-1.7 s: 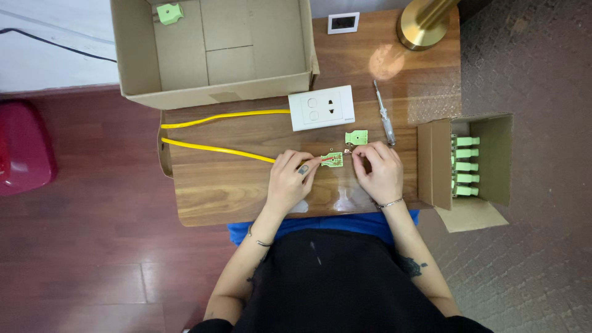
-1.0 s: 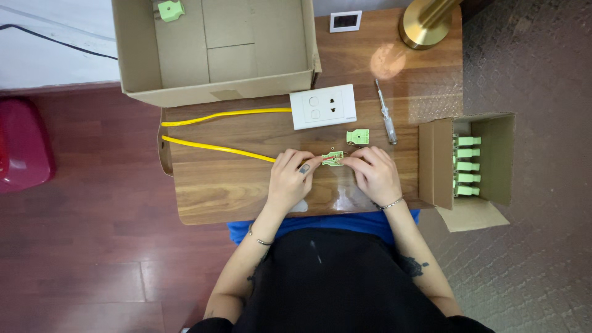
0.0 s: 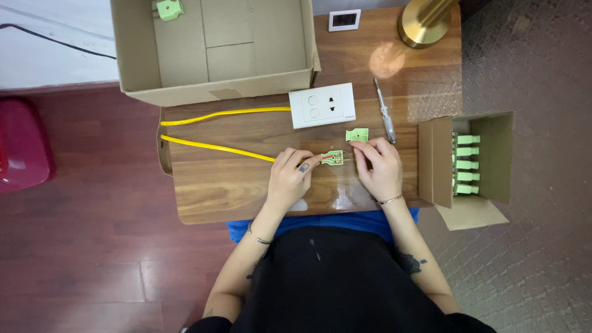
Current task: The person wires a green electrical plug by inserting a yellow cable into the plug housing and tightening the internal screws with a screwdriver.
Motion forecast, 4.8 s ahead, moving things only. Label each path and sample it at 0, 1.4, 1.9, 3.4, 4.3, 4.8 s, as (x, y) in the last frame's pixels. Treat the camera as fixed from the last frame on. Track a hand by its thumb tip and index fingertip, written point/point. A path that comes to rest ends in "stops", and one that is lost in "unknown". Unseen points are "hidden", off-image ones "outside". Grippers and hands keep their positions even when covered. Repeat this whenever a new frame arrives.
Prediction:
right hand: (357, 149)/(352, 145) (349, 154)/(350, 154) (350, 153)/(350, 152) (359, 147)/(354, 137) (358, 142)/(355, 128) (354, 146)/(358, 130)

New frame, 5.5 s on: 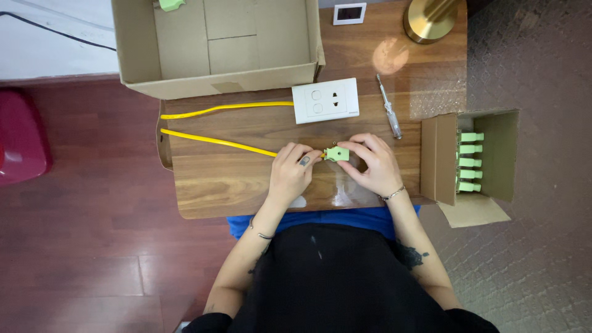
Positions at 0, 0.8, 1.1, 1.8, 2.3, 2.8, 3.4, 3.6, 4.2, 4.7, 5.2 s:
left hand: (320, 155)/(320, 155) (319, 155)/(321, 155) (321, 157)/(320, 157) (334, 162)/(331, 157) (336, 161)/(333, 161) (335, 160)/(333, 162) (333, 145)/(334, 142) (333, 145)/(333, 144) (335, 160)/(335, 156) (335, 161)/(336, 156) (333, 164)/(335, 160)
right hand: (339, 161)/(340, 144) (337, 162)/(337, 147) (338, 162)/(336, 148) (343, 159)/(344, 151) (346, 160)/(348, 159) (341, 162)/(342, 148) stops

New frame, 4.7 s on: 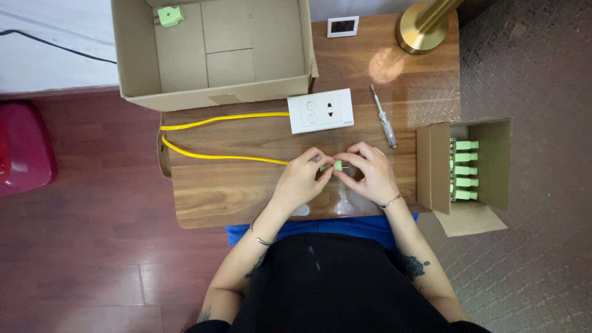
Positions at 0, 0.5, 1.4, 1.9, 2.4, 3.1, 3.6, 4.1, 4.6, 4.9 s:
green plug body: (338, 166) (336, 165) (336, 164) (335, 164) (327, 156) (331, 149) (329, 148) stops
clear-handled screwdriver: (383, 117) (383, 117) (383, 117) (383, 117) (383, 117) (383, 117) (383, 117) (383, 117) (382, 121) (386, 146)
left hand: (331, 171)/(332, 165) (328, 174)/(330, 170) (329, 171)/(328, 170) (324, 171)/(328, 168) (326, 167)/(326, 156) (329, 158)/(329, 151) (330, 158)/(330, 152) (329, 157)/(329, 150) stops
right hand: (336, 172)/(337, 158) (337, 171)/(336, 158) (336, 172)/(336, 157) (336, 174)/(337, 156) (353, 150)/(348, 151) (344, 153)/(342, 155) (333, 151)/(331, 153) (359, 140)/(359, 136) (382, 135)/(392, 135) (391, 153)/(395, 150)

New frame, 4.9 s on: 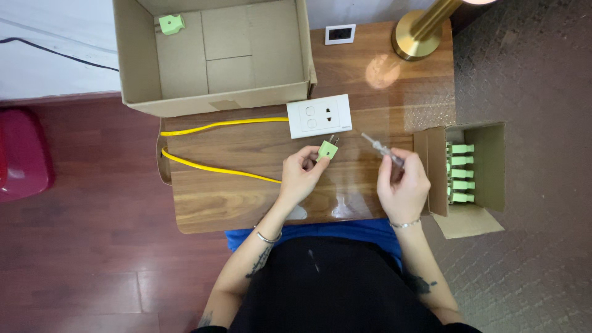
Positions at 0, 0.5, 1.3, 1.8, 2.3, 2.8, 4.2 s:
clear-handled screwdriver: (384, 151) (359, 172) (357, 171) (358, 172) (358, 171) (356, 169) (357, 166)
right hand: (389, 158)/(393, 155) (366, 177)/(367, 174) (365, 174)/(363, 173) (365, 175)/(363, 173) (365, 175)/(363, 173) (362, 176)/(363, 171) (364, 172)/(370, 169)

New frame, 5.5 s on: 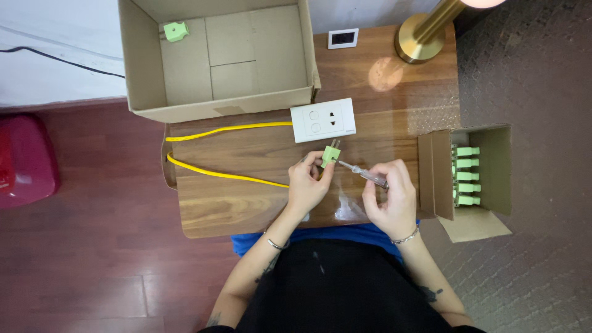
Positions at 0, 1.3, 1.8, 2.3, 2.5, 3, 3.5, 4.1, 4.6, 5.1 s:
right hand: (370, 179)/(370, 172) (370, 177)/(374, 174) (367, 177)/(372, 177) (369, 180)/(371, 175) (367, 179)/(370, 175) (372, 180)/(375, 173) (365, 177)/(377, 178) (361, 179)/(370, 176) (360, 174)/(374, 183) (373, 171)/(381, 177)

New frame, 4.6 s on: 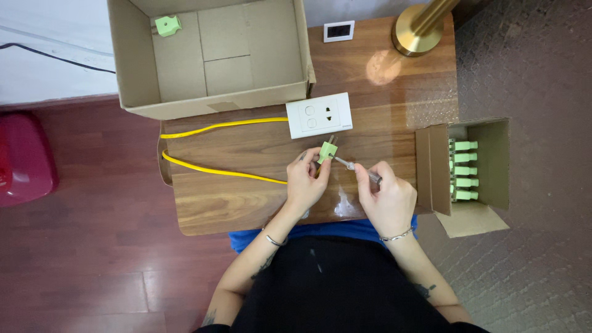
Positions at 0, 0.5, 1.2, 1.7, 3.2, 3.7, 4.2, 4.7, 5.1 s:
green plug body: (327, 152) (327, 151) (328, 151) (329, 152) (332, 113) stops
green plug cover: (327, 152) (327, 151) (328, 151) (329, 152) (332, 113) stops
yellow cable: (224, 173) (223, 173) (224, 173) (224, 173) (237, 134) stops
clear-handled screwdriver: (356, 168) (367, 168) (384, 130) stops
left hand: (325, 162)/(325, 153) (326, 160)/(324, 151) (327, 161)/(324, 151) (327, 162)/(326, 152) (317, 130)/(297, 110) (319, 130)/(305, 110) (317, 130)/(310, 111) (310, 123)/(302, 109) (309, 120)/(300, 112)
right hand: (356, 170)/(370, 179) (370, 168)/(378, 174) (385, 140)/(392, 142) (379, 142)/(388, 139) (330, 114)/(335, 105) (324, 117)/(330, 106) stops

